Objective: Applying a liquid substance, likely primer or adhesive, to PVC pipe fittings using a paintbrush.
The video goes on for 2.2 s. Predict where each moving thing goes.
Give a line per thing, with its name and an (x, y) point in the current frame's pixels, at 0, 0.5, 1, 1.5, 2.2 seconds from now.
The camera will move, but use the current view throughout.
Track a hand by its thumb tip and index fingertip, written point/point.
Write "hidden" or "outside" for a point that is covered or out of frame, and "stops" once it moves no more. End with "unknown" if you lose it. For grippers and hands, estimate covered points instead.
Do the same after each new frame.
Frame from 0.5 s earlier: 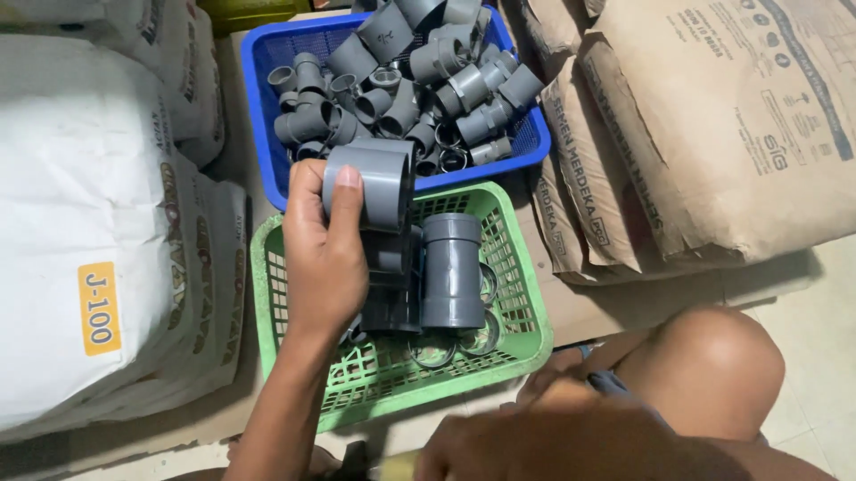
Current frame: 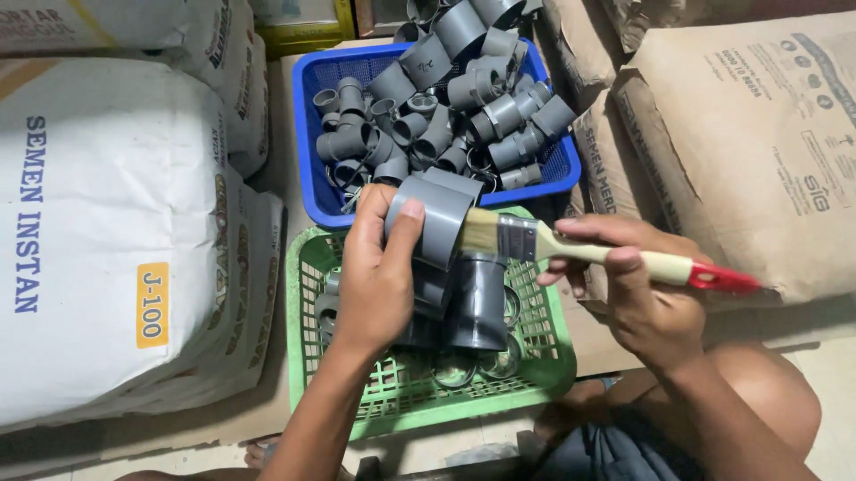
large gray PVC pipe fitting: (432, 218) (437, 224) (434, 243) (439, 244) (432, 196)
paintbrush with cream handle and red tip: (602, 254) (567, 261) (605, 223) (598, 244) (557, 288)
left hand: (410, 204)/(416, 228) (414, 209)/(422, 232) (414, 208)/(403, 253) (409, 209)/(398, 255) (428, 208)/(434, 222)
right hand: (613, 252)/(563, 229) (553, 260)/(515, 249) (646, 199)/(588, 213) (612, 220)/(566, 236) (560, 283)/(528, 276)

